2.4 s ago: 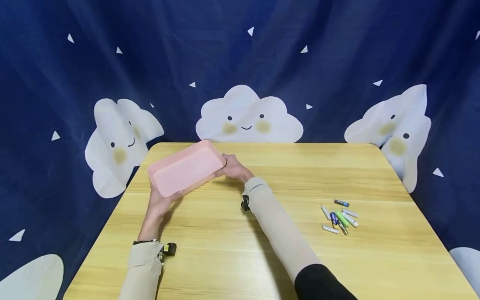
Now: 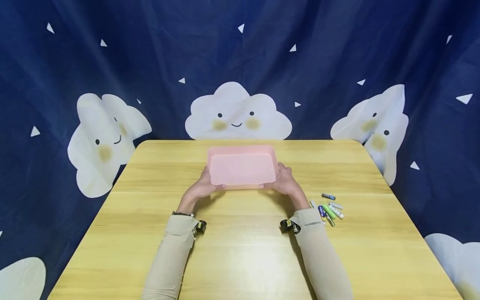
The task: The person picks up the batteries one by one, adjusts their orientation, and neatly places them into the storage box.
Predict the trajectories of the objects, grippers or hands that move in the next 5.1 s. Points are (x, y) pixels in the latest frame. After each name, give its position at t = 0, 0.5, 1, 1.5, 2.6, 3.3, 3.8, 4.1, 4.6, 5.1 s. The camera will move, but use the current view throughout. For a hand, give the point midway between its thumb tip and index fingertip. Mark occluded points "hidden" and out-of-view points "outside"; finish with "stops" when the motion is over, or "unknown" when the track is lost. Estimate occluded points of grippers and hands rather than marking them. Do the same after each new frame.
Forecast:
right hand: (266, 176) (268, 179) (268, 182) (268, 183) (270, 182) (279, 178) (296, 177) (308, 186) (313, 204) (312, 208)

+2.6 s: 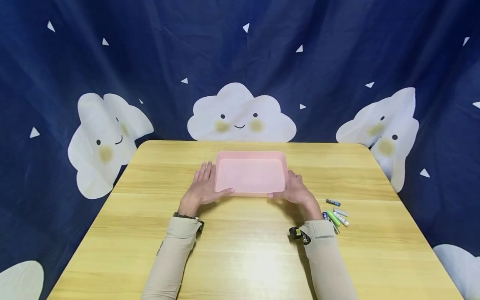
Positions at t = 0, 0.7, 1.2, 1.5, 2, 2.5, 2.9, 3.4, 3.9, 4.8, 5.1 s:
small white battery: (318, 211) (318, 211) (318, 211) (318, 211) (318, 211) (318, 212) (317, 210) (318, 210) (311, 202) (284, 179) (274, 173)
right hand: (273, 186) (282, 182) (300, 182) (312, 192) (317, 210) (316, 213) (315, 212) (315, 214) (309, 205) (283, 180) (272, 175)

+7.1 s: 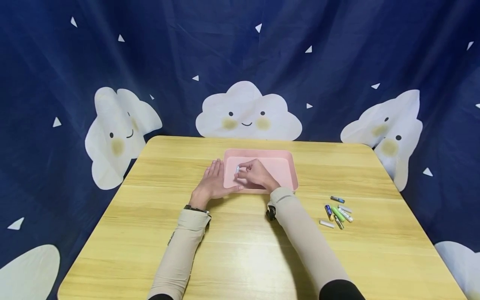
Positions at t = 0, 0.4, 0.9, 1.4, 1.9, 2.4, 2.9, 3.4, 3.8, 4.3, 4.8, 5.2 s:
small white battery: (238, 170) (236, 172) (232, 172) (229, 171) stops
right hand: (234, 172) (233, 175) (230, 174) (226, 172) (224, 172) (225, 172) (228, 173) (244, 169) (272, 171) (317, 178) (327, 201) (328, 210)

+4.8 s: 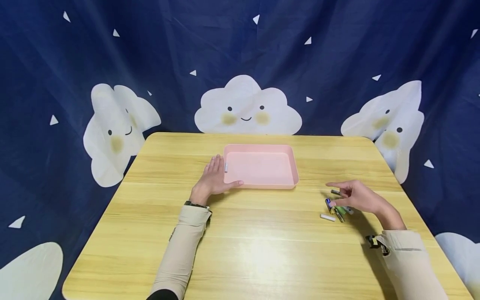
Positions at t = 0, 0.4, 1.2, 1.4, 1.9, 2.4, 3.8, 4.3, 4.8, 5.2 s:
blue and gold battery: (329, 205) (329, 205) (330, 205) (330, 205) (327, 198) (318, 189) (281, 166) (264, 162) (249, 160) (244, 161)
right hand: (327, 195) (328, 205) (328, 207) (327, 207) (324, 200) (317, 189) (280, 167) (262, 162) (248, 161) (241, 161)

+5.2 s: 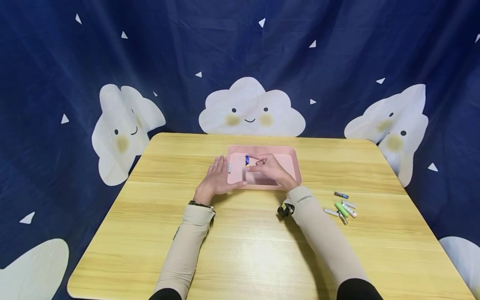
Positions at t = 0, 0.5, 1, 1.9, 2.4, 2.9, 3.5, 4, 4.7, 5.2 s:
blue and gold battery: (247, 162) (241, 164) (239, 167) (233, 167) stops
right hand: (245, 162) (238, 165) (235, 170) (230, 170) (230, 169) (235, 166) (259, 160) (299, 165) (337, 192) (339, 208)

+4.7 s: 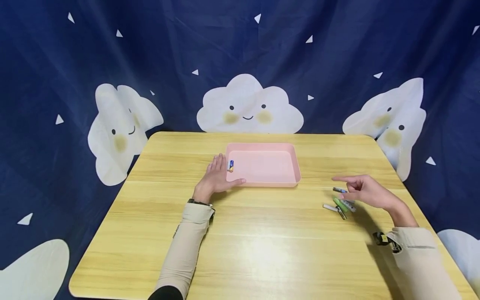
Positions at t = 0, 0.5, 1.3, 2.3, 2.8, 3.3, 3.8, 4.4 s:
green battery: (341, 205) (341, 205) (341, 205) (339, 198) (334, 188) (324, 175) (307, 163) (284, 159)
right hand: (336, 188) (338, 204) (338, 208) (339, 200) (333, 189) (323, 175) (307, 163) (284, 160)

